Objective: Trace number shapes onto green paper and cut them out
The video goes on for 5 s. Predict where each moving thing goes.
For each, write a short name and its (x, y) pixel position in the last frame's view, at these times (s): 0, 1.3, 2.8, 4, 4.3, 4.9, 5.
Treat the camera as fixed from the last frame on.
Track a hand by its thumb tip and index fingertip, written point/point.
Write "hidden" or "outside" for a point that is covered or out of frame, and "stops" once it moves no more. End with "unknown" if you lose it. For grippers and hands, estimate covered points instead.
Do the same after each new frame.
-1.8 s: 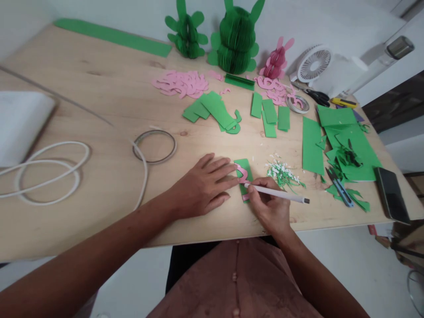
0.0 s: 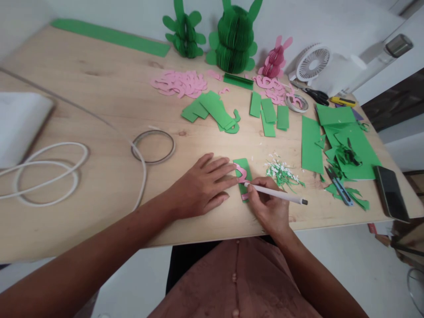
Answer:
white pen: (276, 193) (279, 205) (270, 220) (281, 191) stops
right hand: (250, 187)/(249, 189) (255, 191)/(247, 185) (253, 196)/(245, 186) (254, 187)/(254, 188) stops

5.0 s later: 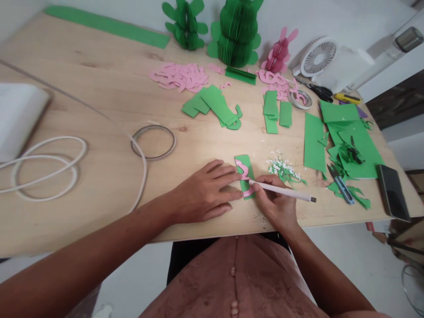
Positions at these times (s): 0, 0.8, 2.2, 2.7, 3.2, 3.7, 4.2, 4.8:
right hand: (255, 185)/(254, 185) (259, 186)/(259, 188) (252, 187)/(250, 186) (254, 187)/(254, 186) (259, 187)/(258, 188) (259, 187)/(259, 189) stops

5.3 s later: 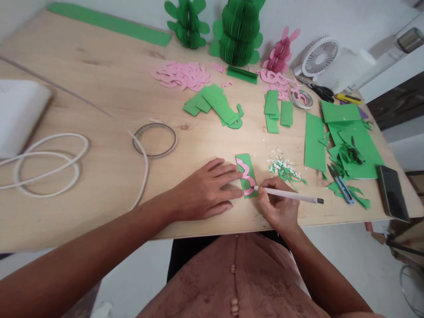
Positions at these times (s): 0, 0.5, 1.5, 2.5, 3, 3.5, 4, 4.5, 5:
white pen: (288, 194) (287, 194) (284, 196) (284, 196) (282, 196) (286, 194) (280, 203) stops
right hand: (260, 188)/(261, 192) (259, 189)/(259, 193) (255, 191)/(254, 194) (255, 192)/(255, 195) (254, 192)/(254, 195) (256, 190)/(257, 192) (255, 189)/(250, 184) stops

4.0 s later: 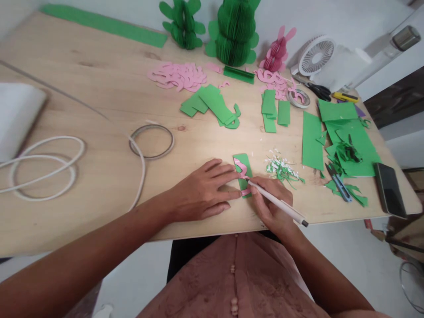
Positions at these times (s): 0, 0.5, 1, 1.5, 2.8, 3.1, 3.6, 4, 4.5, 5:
white pen: (278, 202) (277, 203) (277, 203) (277, 203) (280, 205) (287, 199) (285, 195) (284, 195) (288, 195) (279, 198)

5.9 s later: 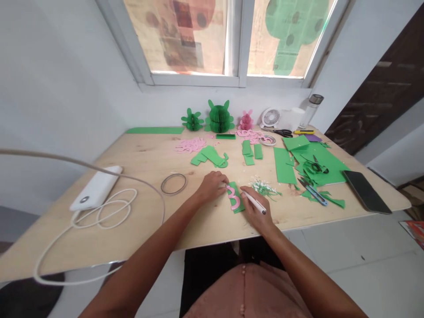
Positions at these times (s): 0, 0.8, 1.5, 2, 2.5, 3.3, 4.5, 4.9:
white pen: (254, 201) (253, 201) (256, 199) (256, 200) (254, 200) (248, 211) (241, 213) (241, 214)
pink paper number 3 template: (234, 197) (227, 184) (212, 184) (217, 188) (217, 186) (218, 183) hidden (192, 175)
left hand: (225, 189)/(228, 186) (217, 183)/(213, 185) (201, 179)/(206, 179) (216, 183)/(221, 182) (227, 193)/(230, 187) (221, 185)/(224, 183) (213, 176)/(217, 172) (223, 165)/(227, 158)
right hand: (244, 195)/(238, 190) (243, 195)/(238, 191) (243, 194)/(239, 190) (244, 193)/(240, 189) (243, 194)/(239, 189) (241, 198)/(234, 189) (237, 203)/(229, 193) (236, 203)/(228, 191)

